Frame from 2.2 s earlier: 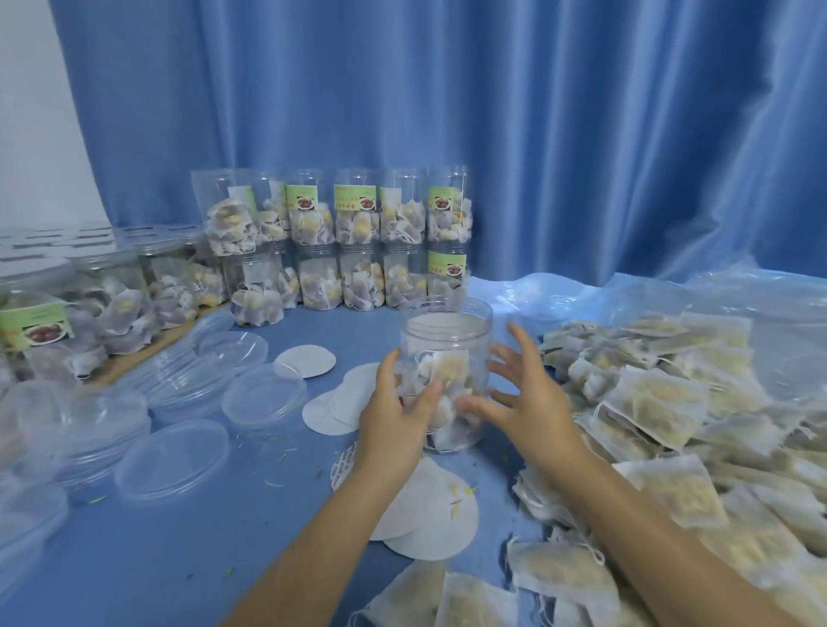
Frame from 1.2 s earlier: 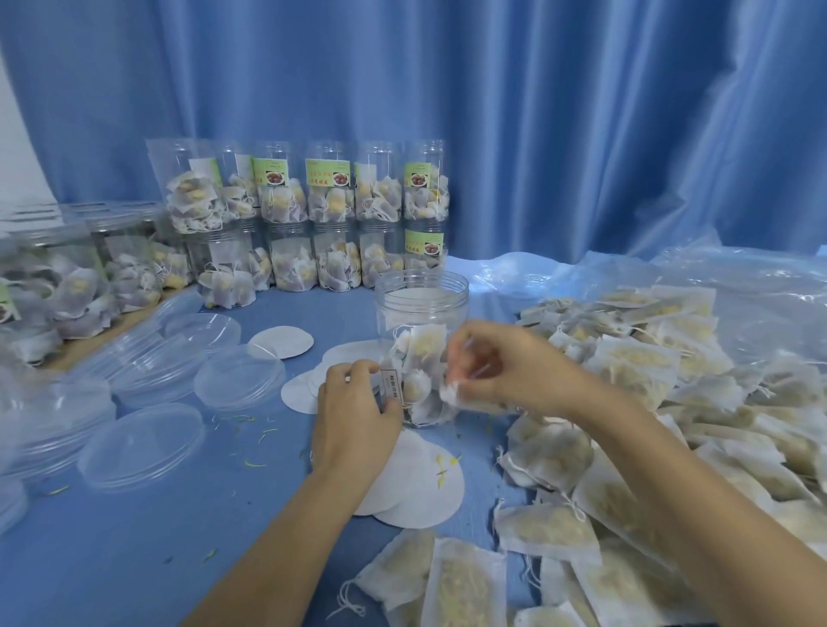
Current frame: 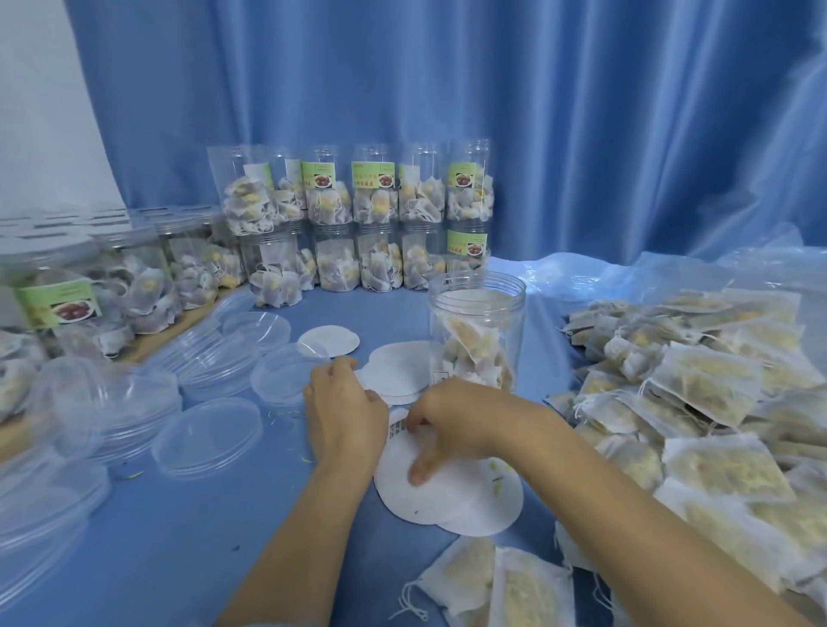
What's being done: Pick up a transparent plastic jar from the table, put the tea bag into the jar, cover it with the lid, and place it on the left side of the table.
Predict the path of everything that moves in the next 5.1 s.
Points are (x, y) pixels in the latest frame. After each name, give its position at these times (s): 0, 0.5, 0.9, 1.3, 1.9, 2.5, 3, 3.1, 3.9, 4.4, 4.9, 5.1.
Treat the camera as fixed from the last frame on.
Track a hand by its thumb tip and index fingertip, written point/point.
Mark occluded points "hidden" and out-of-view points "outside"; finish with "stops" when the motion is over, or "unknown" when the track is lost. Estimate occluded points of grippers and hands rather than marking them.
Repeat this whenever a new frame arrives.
clear plastic jar of tea bags: (476, 339) (476, 339) (476, 339) (476, 339) (476, 339) (476, 339) (476, 339) (476, 339) (487, 350) (491, 345) (520, 346) (520, 349)
clear plastic lid: (289, 371) (294, 367) (299, 369) (304, 371) (357, 342) (402, 344) (449, 244) (484, 218) (492, 290) (495, 294) (538, 319) (539, 322)
round white seal liner: (426, 478) (418, 404) (413, 380) (419, 382) (422, 334) (407, 347) (452, 250) (476, 222) (490, 285) (497, 289) (541, 318) (540, 320)
left hand: (353, 391)/(347, 360) (328, 391)/(297, 359) (305, 404)/(317, 384) (332, 390)/(324, 355) (311, 345)/(326, 335) (342, 301)/(386, 305) (421, 240)/(438, 234) (432, 240)/(435, 233) (528, 384)/(458, 322) (543, 388)/(455, 318) (549, 407)/(471, 307) (544, 406)/(470, 307)
right hand: (410, 479)/(421, 438) (401, 378)/(402, 349) (406, 361)/(405, 352) (409, 364)/(407, 351) (420, 312)/(425, 303) (397, 338)/(393, 297) (451, 250)/(452, 227) (499, 235)/(475, 195) (493, 340)/(462, 269) (477, 314)/(473, 245) (554, 391)/(504, 261) (525, 372)/(518, 282)

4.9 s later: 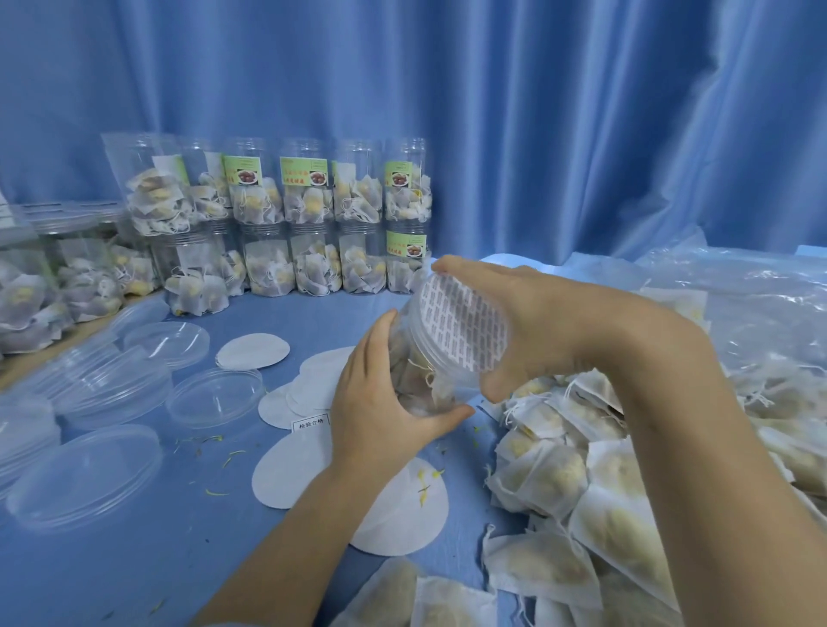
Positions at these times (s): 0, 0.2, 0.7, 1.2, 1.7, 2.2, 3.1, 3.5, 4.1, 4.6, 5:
clear plastic jar of tea bags: (433, 356) (434, 358) (413, 350) (409, 346) (384, 354) (241, 288) outside outside outside hidden hidden
clear plastic lid: (459, 323) (460, 326) (423, 307) (420, 300) (386, 298) (249, 209) outside outside outside hidden hidden
round white seal liner: (463, 322) (462, 324) (427, 305) (421, 298) (386, 292) (249, 201) outside outside outside hidden hidden
left hand: (477, 413)/(396, 311) (471, 413)/(395, 311) (465, 399)/(378, 313) (458, 398)/(384, 324) (441, 378)/(360, 309) (251, 347)/(166, 255) outside unknown
right hand: (474, 401)/(424, 262) (443, 382)/(440, 284) (387, 352)/(392, 261) (376, 313)/(378, 253) (385, 330)/(401, 273) (168, 305)/(235, 220) outside outside outside (198, 141)/(205, 135) (219, 171)/(238, 174)

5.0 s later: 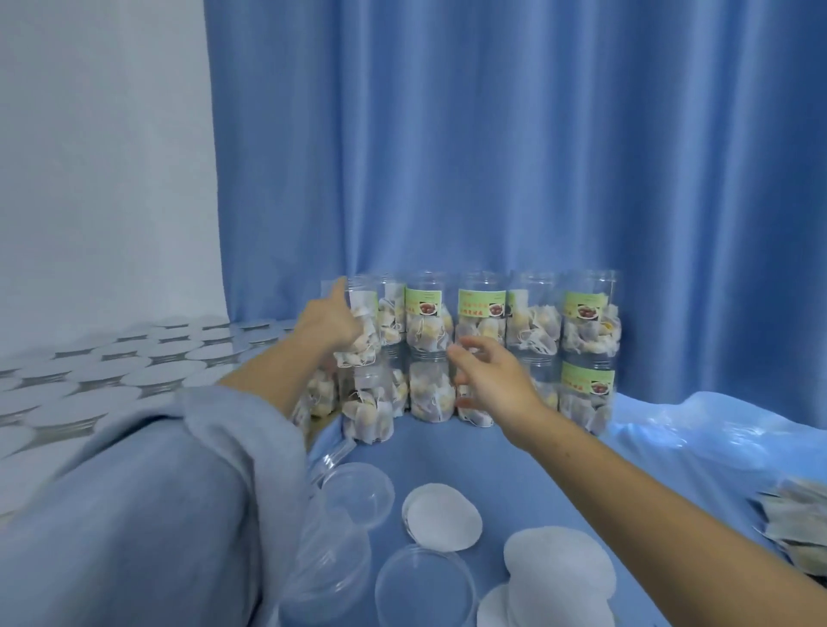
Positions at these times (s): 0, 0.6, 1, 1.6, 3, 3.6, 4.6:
clear plastic jar with green label: (353, 322) (359, 319) (443, 344) outside outside outside outside
clear plastic lid: (425, 590) (425, 590) (425, 590) (425, 590) (425, 590) (425, 590) (416, 606)
left hand: (353, 327)/(341, 278) (357, 320)/(352, 296) (427, 348)/(440, 324) outside outside outside outside/(416, 619)
right hand: (449, 341)/(456, 335) (440, 379)/(450, 368) (442, 378)/(500, 272) outside outside outside outside

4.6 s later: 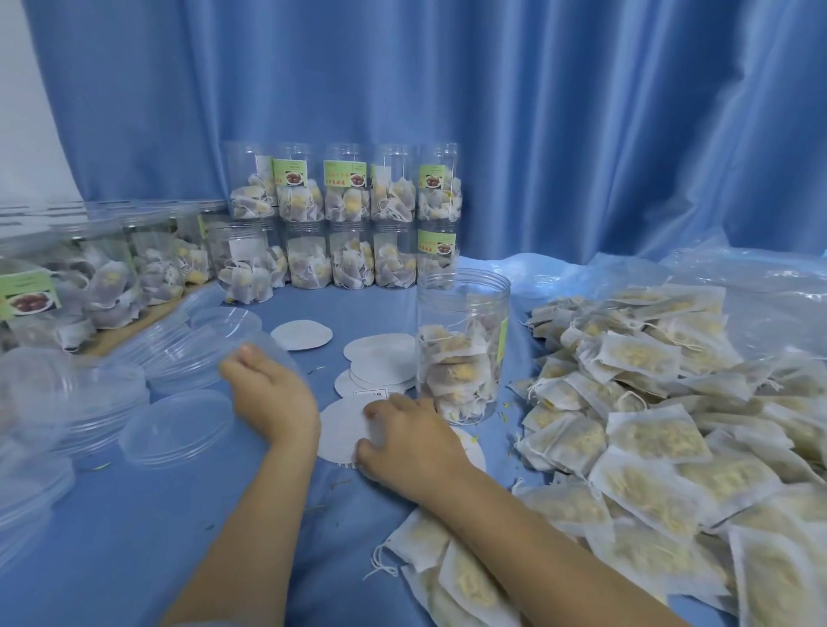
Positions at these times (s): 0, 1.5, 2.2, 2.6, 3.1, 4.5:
clear plastic lid: (262, 366) (379, 344) (443, 297) (510, 269) (523, 269) (491, 327)
round white seal liner: (354, 429) (386, 345) (452, 295) (526, 263) (534, 264) (494, 320)
left hand: (237, 350)/(252, 357) (362, 312)/(406, 333) (448, 246)/(452, 243) (426, 276)/(441, 255) (514, 361)/(427, 298) (483, 385)/(434, 308)
right hand: (361, 435)/(370, 406) (381, 314)/(366, 328) (414, 344)/(436, 220) (486, 260)/(524, 205) (513, 241)/(538, 209) (459, 341)/(484, 267)

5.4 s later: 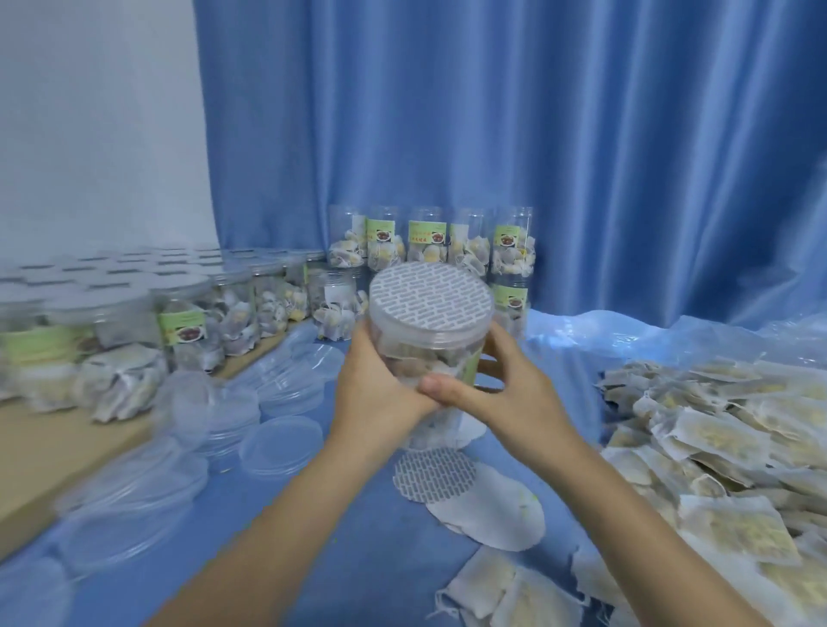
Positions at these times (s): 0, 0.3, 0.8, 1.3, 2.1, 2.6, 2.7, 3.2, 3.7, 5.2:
clear plastic jar with green label: (430, 359) (273, 372) (46, 426) outside outside hidden hidden hidden hidden hidden
clear plastic jar with green label: (336, 305) (336, 305) (336, 305) (336, 305) (336, 305) (336, 305) (341, 311) (378, 296) (468, 314) (536, 406)
clear plastic lid: (430, 301) (288, 296) (53, 344) outside outside hidden hidden hidden hidden hidden
round white seal liner: (430, 295) (288, 291) (53, 338) outside outside hidden hidden hidden hidden hidden
left hand: (459, 385)/(395, 313) (286, 411)/(213, 335) outside outside (345, 293)/(342, 287) (346, 275)/(335, 259) (351, 284)/(344, 258) (377, 284)/(377, 280) (474, 299)/(469, 289) (544, 447)/(496, 396)
right hand: (412, 393)/(447, 312) (196, 397)/(248, 332) outside outside (353, 294)/(351, 270) (398, 308)/(421, 290) (398, 313)/(419, 300) (402, 302)/(414, 287) (482, 305)/(480, 263) (595, 398)/(590, 379)

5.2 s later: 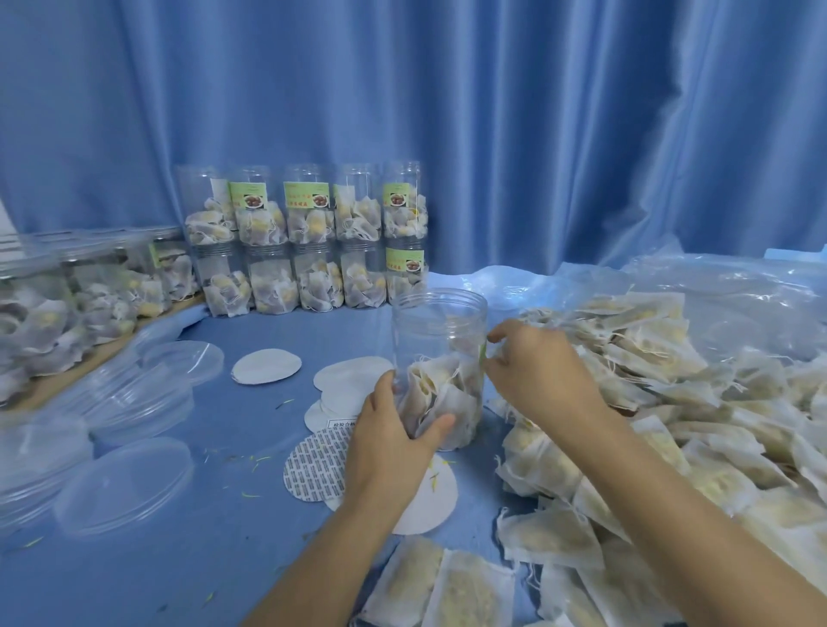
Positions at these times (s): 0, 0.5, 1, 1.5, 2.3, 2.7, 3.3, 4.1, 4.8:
clear plastic lid: (124, 485) (124, 485) (124, 485) (124, 485) (215, 410) (263, 371) (344, 380) (360, 310) (512, 267)
round printed seal liner: (323, 463) (323, 463) (328, 440) (333, 421) (342, 405) (344, 393) (340, 377) (360, 308) (515, 266)
white tea bag: hidden (437, 351) (416, 358) (416, 358) (416, 358) (416, 358) (416, 358) hidden hidden
left hand: (452, 412)/(397, 367) (442, 411)/(383, 361) (295, 409)/(283, 380) (312, 410)/(302, 388) (317, 409)/(276, 369) (247, 363)/(258, 348) (289, 361)/(358, 360) (358, 324)/(348, 303) (436, 323)/(406, 264)
right hand: (497, 351)/(490, 331) (422, 305)/(425, 290) (336, 438)/(335, 415) (348, 421)/(343, 385) (354, 412)/(360, 390) (355, 402)/(369, 383) (387, 397)/(362, 392) (369, 345)/(396, 272) (458, 305)/(531, 204)

